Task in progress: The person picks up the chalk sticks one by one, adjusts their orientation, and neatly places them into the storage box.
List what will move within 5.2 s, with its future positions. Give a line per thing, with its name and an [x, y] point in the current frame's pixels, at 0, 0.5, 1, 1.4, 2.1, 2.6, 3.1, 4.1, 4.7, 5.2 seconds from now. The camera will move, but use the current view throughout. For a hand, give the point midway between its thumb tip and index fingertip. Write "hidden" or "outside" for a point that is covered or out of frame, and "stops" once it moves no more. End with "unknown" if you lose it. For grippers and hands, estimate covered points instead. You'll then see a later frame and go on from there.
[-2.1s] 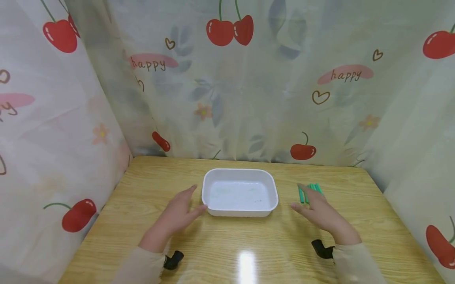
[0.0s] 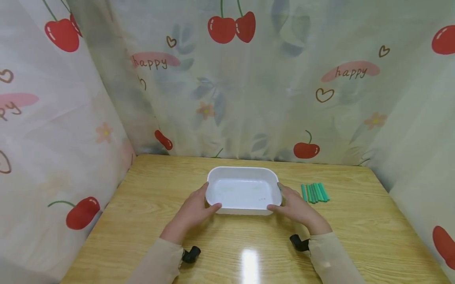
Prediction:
right hand: [271, 192] [283, 189] [302, 184] [313, 179] [320, 177] [321, 181] [320, 183] [324, 187] stops

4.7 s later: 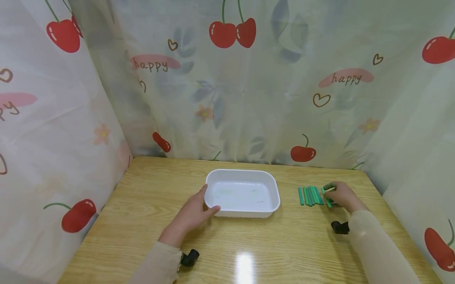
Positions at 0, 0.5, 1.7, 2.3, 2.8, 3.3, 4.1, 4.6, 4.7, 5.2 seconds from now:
green chalk stick: [327, 197] [326, 194] [303, 179] [283, 172] [263, 169] [245, 168] [226, 181] [221, 190] [221, 191] [216, 195]
right hand: [321, 190] [319, 188] [297, 173] [279, 165] [261, 162] [243, 162] [224, 175] [221, 185] [221, 186] [221, 189]

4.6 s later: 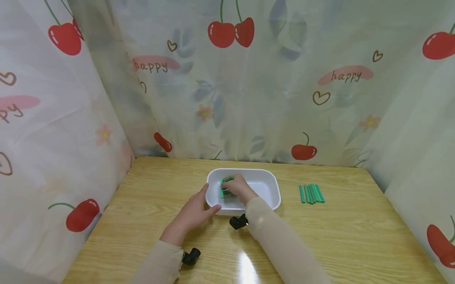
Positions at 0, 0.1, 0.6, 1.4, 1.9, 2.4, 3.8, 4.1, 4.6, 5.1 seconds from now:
right hand: [222, 184] [222, 185] [222, 188] [219, 185] [228, 177] [238, 176] [290, 172] [299, 172] [312, 171] [314, 177]

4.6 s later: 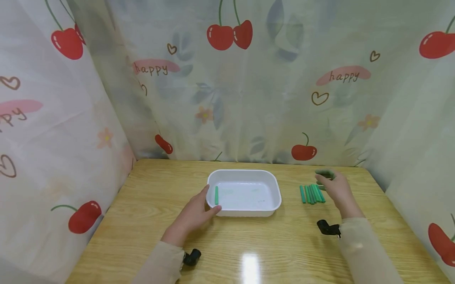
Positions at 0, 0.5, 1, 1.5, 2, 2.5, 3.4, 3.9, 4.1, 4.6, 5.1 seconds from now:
green chalk stick: [321, 193] [321, 193] [321, 193] [321, 193] [322, 193] [324, 194] [326, 191] [321, 187] [317, 187] [303, 178] [283, 177]
right hand: [312, 171] [314, 177] [316, 181] [317, 185] [318, 186] [319, 188] [319, 183] [315, 180] [311, 178] [297, 171] [279, 169]

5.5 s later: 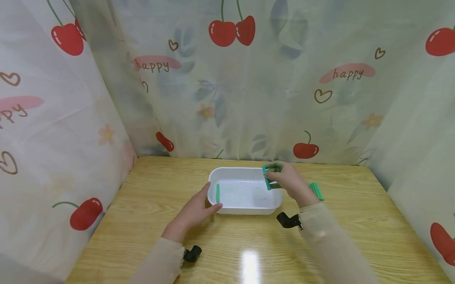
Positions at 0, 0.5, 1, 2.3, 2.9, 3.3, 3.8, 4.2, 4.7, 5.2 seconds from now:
green chalk stick: [267, 178] [246, 182] [237, 183] [225, 191] [221, 194] stops
right hand: [264, 170] [245, 174] [236, 176] [225, 185] [225, 186] [225, 185] [227, 186] [230, 185] [237, 184] [248, 181]

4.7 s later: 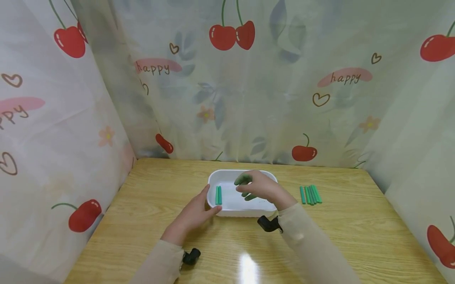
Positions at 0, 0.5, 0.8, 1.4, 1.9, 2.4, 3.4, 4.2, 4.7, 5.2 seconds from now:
right hand: [236, 186] [247, 183] [254, 181] [277, 175] [296, 174] [307, 173] [315, 183] [314, 187] [316, 189] unknown

